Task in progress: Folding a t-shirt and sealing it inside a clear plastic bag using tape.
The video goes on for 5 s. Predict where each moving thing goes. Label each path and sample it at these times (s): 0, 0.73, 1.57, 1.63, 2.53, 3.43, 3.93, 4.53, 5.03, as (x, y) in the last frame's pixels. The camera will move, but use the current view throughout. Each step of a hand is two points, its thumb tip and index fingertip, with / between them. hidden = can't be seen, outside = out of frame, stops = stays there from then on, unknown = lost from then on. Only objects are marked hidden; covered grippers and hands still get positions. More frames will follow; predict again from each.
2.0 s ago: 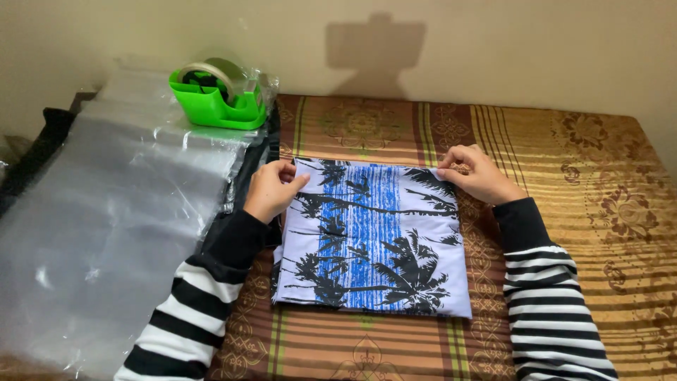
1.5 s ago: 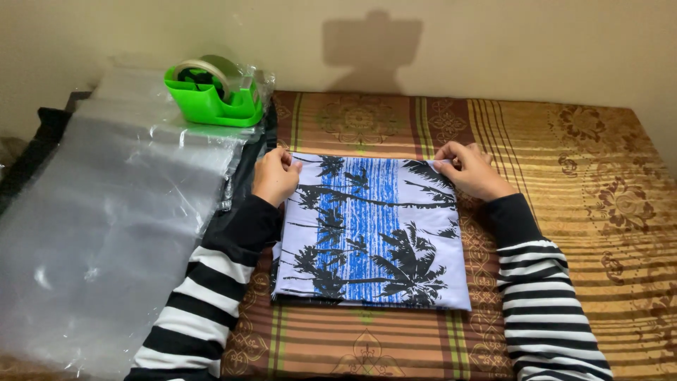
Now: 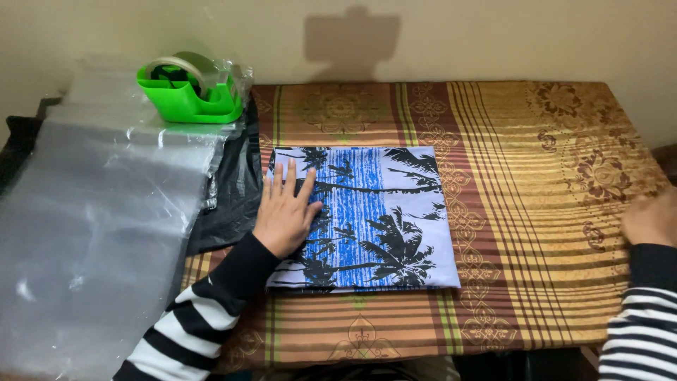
white t-shirt with blue palm print: (362, 218) (362, 218) (362, 218) (362, 218) (362, 218) (353, 215) (348, 209) (342, 104) (386, 186)
left hand: (322, 203)/(314, 169) (272, 266)/(264, 222) (324, 284)/(328, 248) (323, 284)/(328, 248) (339, 168)/(318, 144) (303, 140)/(286, 129) (298, 266)/(263, 275) (251, 137)/(233, 107) (329, 254)/(338, 253)
right hand: (620, 195)/(625, 192) (622, 238)/(605, 242) (386, 177)/(378, 152) (399, 162)/(402, 137) (431, 200)/(444, 182) (306, 159)/(306, 145) (305, 150)/(318, 138) outside (490, 233)/(471, 229)

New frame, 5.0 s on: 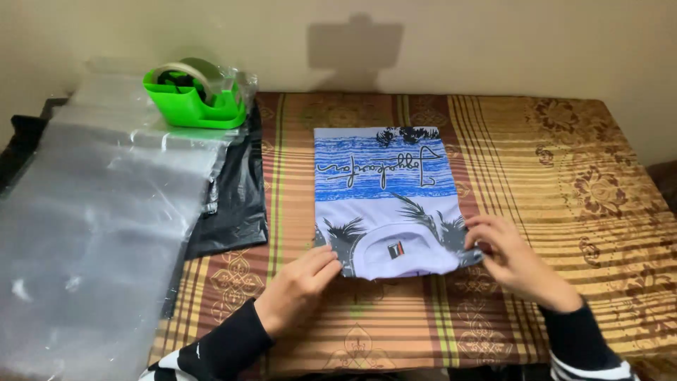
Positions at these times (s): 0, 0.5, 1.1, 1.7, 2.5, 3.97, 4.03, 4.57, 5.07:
clear plastic bag: hidden hidden hidden (46, 249) (46, 249) (37, 295) (37, 296) (182, 276) (381, 217)
left hand: (327, 267)/(335, 266) (357, 279)/(360, 253) (305, 302)/(305, 282) (168, 309)/(165, 302) (131, 338)/(183, 295) unknown
right hand: (491, 254)/(471, 248) (450, 254)/(439, 229) (396, 266)/(414, 256) (229, 237)/(186, 222) (153, 214)/(138, 207) (240, 99)/(249, 59) (231, 107)/(242, 79) (252, 239)/(259, 238) (475, 211)/(464, 196)

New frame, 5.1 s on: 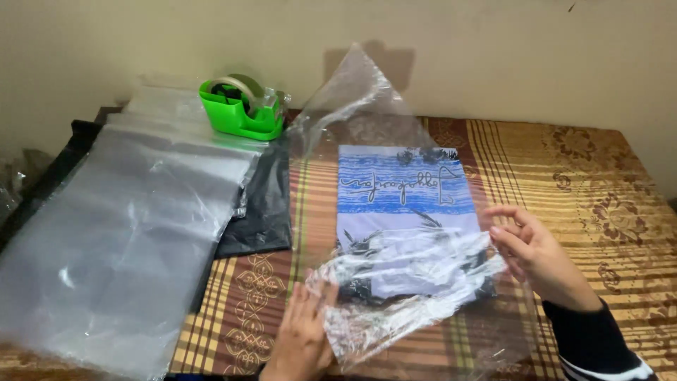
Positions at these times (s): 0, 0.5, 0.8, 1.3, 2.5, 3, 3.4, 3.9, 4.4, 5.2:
white t-shirt with blue palm print: (410, 217) (410, 217) (410, 217) (412, 217) (578, 246) (578, 246) (578, 246) (578, 246) (578, 246) (556, 246)
clear plastic bag: (402, 233) (409, 247) (392, 246) (388, 249) (389, 258) (401, 258) (397, 236) (387, 251) (375, 227) (375, 227)
left hand: (343, 324)/(333, 279) (349, 269)/(346, 233) (324, 240)/(338, 216) (362, 247)/(356, 217) (381, 227)/(378, 203) (407, 305)/(376, 279) (415, 271)/(384, 248) (351, 273)/(322, 272) (375, 278)/(387, 242) (501, 267)/(482, 244)
right hand: (493, 232)/(481, 217) (484, 287)/(486, 304) (497, 241)/(491, 253) (459, 209)/(464, 214) (494, 272)/(518, 284) (520, 220)/(531, 216) (439, 145)/(433, 114) (470, 236)/(485, 225) (420, 205)/(421, 178) (583, 232)/(620, 239)

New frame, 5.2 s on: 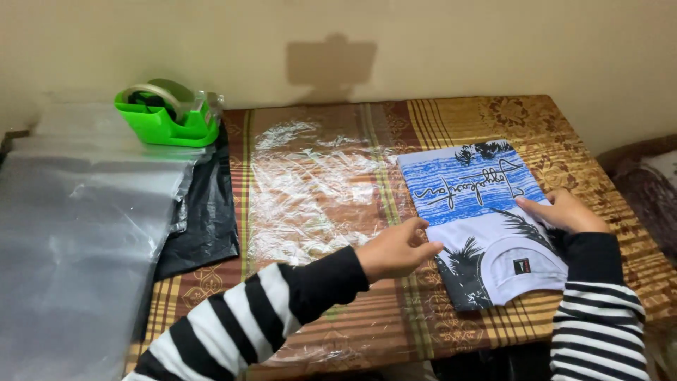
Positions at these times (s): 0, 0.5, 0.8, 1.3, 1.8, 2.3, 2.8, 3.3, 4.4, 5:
white t-shirt with blue palm print: (487, 219) (492, 213) (506, 205) (507, 191) (521, 204) (515, 211) (495, 270) (492, 281) (471, 302) (388, 275)
clear plastic bag: (323, 228) (323, 228) (323, 228) (323, 228) (332, 228) (342, 193) (332, 193) (325, 200) (338, 189) (373, 220)
left hand: (439, 247)/(424, 226) (461, 229)/(433, 231) (472, 232)/(445, 215) (532, 256)/(517, 227) (375, 244)/(380, 192) (376, 176)/(357, 138) (373, 226)/(363, 212) (346, 295)/(342, 295) (336, 291)/(380, 250) (462, 337)/(509, 311)
right hand: (517, 200)/(549, 202) (531, 209)/(549, 193) (540, 208)/(514, 205) (484, 198)/(509, 222) (522, 199)/(545, 218) (534, 220)/(521, 213) (530, 278)/(508, 264) (525, 281)/(501, 261) (497, 304)/(475, 284) (430, 276)/(419, 262)

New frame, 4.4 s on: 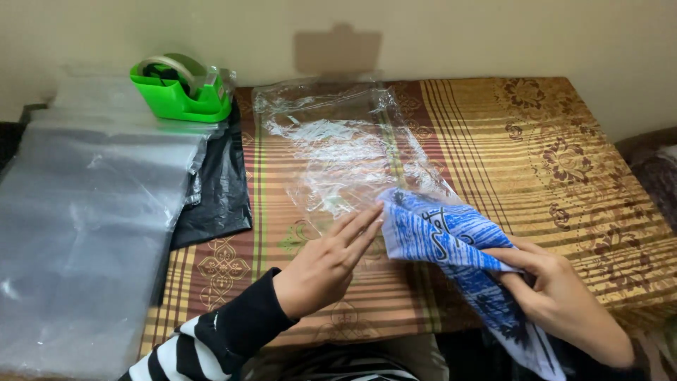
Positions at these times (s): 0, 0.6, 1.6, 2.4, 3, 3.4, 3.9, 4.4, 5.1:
white t-shirt with blue palm print: (471, 259) (389, 219) (409, 184) (411, 207) (415, 206) (407, 198) (405, 174) (399, 163) (395, 164)
clear plastic bag: (344, 159) (378, 187) (431, 201) (416, 207) (415, 210) (409, 206) (408, 200) (404, 200) (402, 207)
left hand: (340, 256)/(384, 217) (462, 298)/(510, 273) (414, 295)/(438, 275) (406, 287)/(413, 284) (383, 300)/(392, 294) (369, 308)/(374, 313) (377, 305)/(376, 320) (377, 326)/(368, 339) (364, 329)/(363, 338)
right hand: (499, 274)/(478, 254) (433, 245)/(422, 232) (427, 195)/(429, 173) (425, 221)/(448, 196) (410, 250)/(415, 210) (435, 229)/(414, 209) (455, 208)/(428, 193) (381, 226)/(387, 190) (414, 249)/(438, 205)

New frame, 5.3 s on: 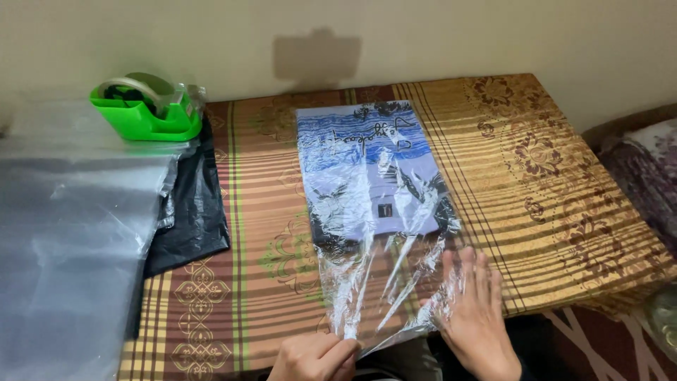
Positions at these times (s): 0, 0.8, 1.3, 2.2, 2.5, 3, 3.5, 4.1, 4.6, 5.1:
left hand: (352, 349)/(350, 354) (347, 349)/(349, 352) (340, 358)/(333, 366) (357, 123)/(346, 107) (364, 133)/(354, 117) (362, 137)/(351, 120) (361, 135)/(349, 120) (342, 126)/(331, 108) (355, 246)/(348, 241) (353, 271)/(339, 272)
right hand: (428, 303)/(455, 250) (484, 297)/(488, 276) (513, 324)/(504, 314) (388, 118)/(394, 91) (380, 132)/(383, 111) (374, 134)/(381, 115) (373, 135)/(380, 116) (410, 112)/(410, 104) (431, 244)/(430, 239) (427, 254)/(424, 246)

